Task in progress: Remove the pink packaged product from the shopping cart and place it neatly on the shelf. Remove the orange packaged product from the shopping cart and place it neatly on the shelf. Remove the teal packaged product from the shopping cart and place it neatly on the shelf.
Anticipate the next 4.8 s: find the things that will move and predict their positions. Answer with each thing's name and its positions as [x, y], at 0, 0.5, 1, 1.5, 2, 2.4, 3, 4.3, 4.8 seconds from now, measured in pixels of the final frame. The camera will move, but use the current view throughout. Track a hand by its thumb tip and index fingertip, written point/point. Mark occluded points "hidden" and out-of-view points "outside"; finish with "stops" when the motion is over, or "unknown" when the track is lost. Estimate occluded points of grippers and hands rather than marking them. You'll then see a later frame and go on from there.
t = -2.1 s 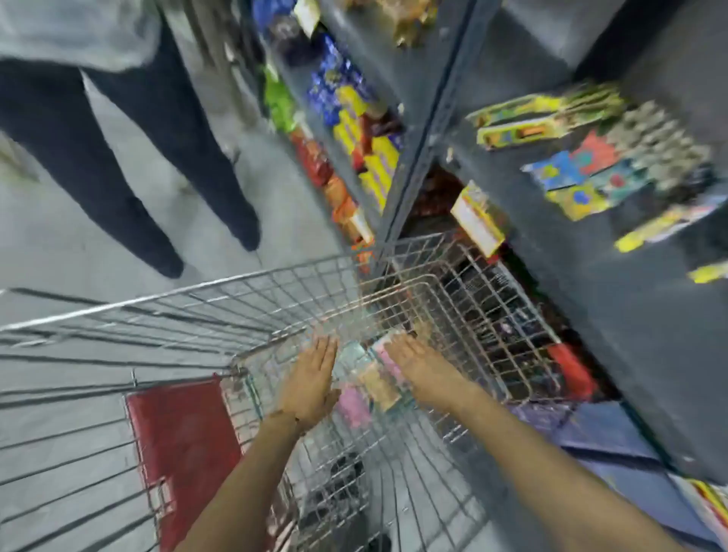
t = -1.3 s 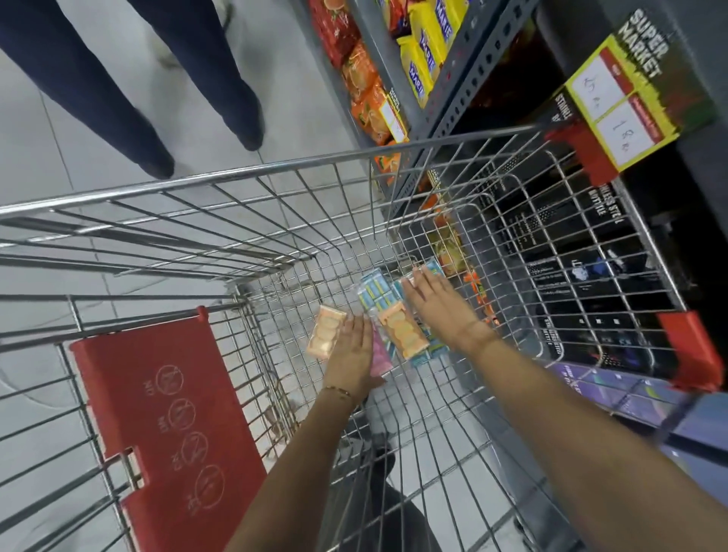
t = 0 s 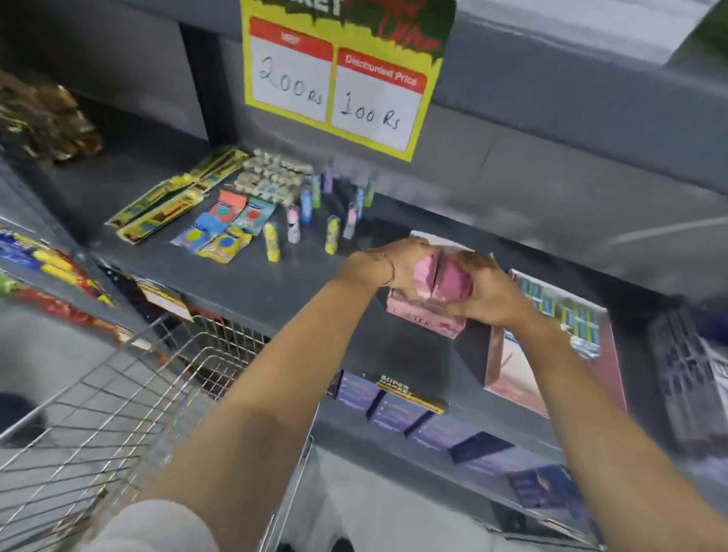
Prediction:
orange packet: [140, 540] [140, 540] [175, 484] [217, 416] [271, 330] [421, 264] [415, 265] hidden [413, 261]
orange packet: [202, 484] [202, 484] [202, 484] [197, 485] [317, 328] [453, 274] [449, 271] hidden [454, 273]
teal striped packet: [183, 467] [183, 467] [183, 467] [183, 467] [183, 467] hidden hidden [184, 460] [273, 396]
teal striped packet: [207, 428] [207, 428] [207, 428] [207, 428] [207, 428] hidden hidden [206, 430] [302, 392]
left hand: [407, 285]/[425, 251] [326, 300]/[316, 250] outside/[131, 497] [155, 548]/[142, 494] [271, 377]/[266, 296] [411, 297]/[433, 243] [404, 295]/[407, 226] [190, 479]/[163, 451] [277, 434]/[266, 363]
right hand: [436, 314]/[447, 260] [354, 322]/[348, 276] [224, 467]/[176, 466] [218, 492]/[171, 462] [325, 366]/[316, 288] [446, 308]/[442, 263] [446, 299]/[447, 236] [212, 449]/[212, 401] [306, 418]/[300, 351]

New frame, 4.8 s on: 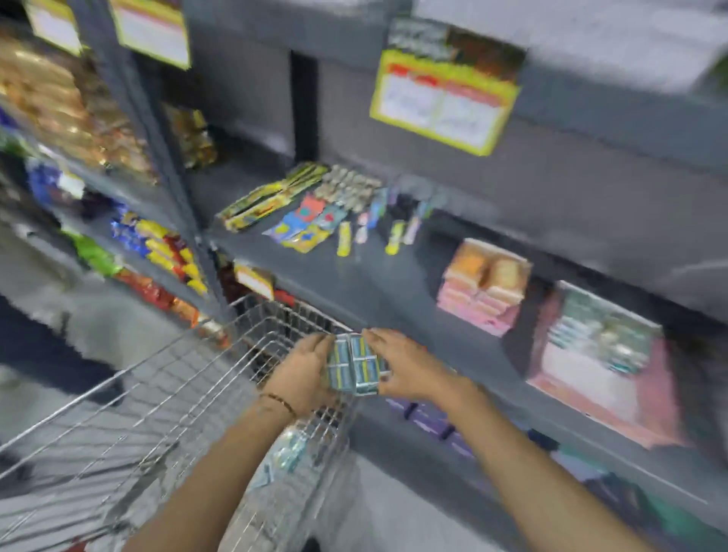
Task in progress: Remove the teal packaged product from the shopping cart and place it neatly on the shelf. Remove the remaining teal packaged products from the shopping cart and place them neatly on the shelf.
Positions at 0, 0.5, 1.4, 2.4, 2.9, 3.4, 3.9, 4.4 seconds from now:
teal striped packet: [340, 362] [578, 358] [572, 341] hidden hidden hidden hidden hidden
teal striped packet: [364, 362] [610, 377] hidden hidden hidden hidden hidden hidden
teal striped packet: hidden hidden hidden [255, 470] [252, 437] [412, 341] [603, 371] [586, 377]
teal striped packet: [284, 453] hidden hidden [287, 449] [288, 420] [444, 341] [635, 391] [621, 397]
left hand: [342, 392]/[337, 333] [577, 381]/[600, 330] [563, 354]/[562, 308] [269, 472]/[242, 476] [261, 456]/[237, 422] [410, 365]/[413, 316] [572, 385]/[605, 347] [555, 369]/[577, 357]
right hand: [365, 384]/[364, 329] [634, 410]/[620, 362] [580, 362]/[579, 327] [277, 468]/[295, 424] [295, 429]/[275, 394] [446, 369]/[444, 316] [626, 413]/[617, 368] [623, 413]/[615, 381]

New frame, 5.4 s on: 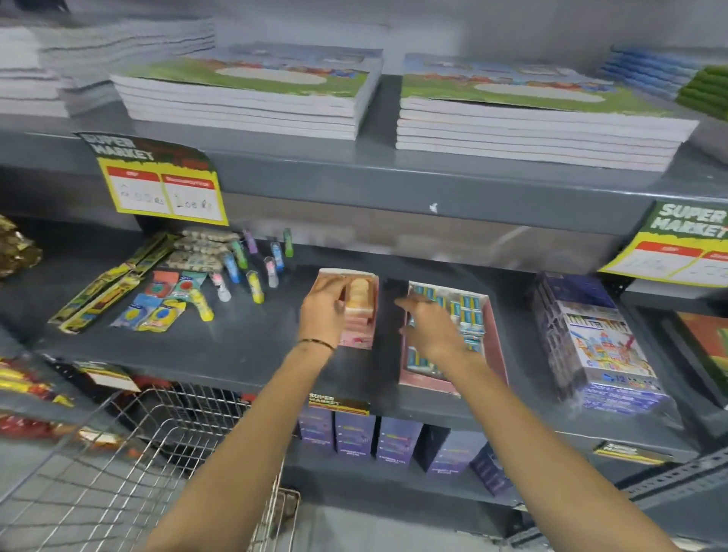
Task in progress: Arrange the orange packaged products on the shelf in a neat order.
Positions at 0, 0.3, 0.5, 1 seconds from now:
left hand: [333, 302]/[346, 281] [305, 310]/[313, 292] [311, 313]/[321, 297] [314, 311]/[324, 289]
right hand: [409, 325]/[398, 301] [373, 315]/[355, 297] [367, 316]/[353, 295] [361, 316]/[354, 296]

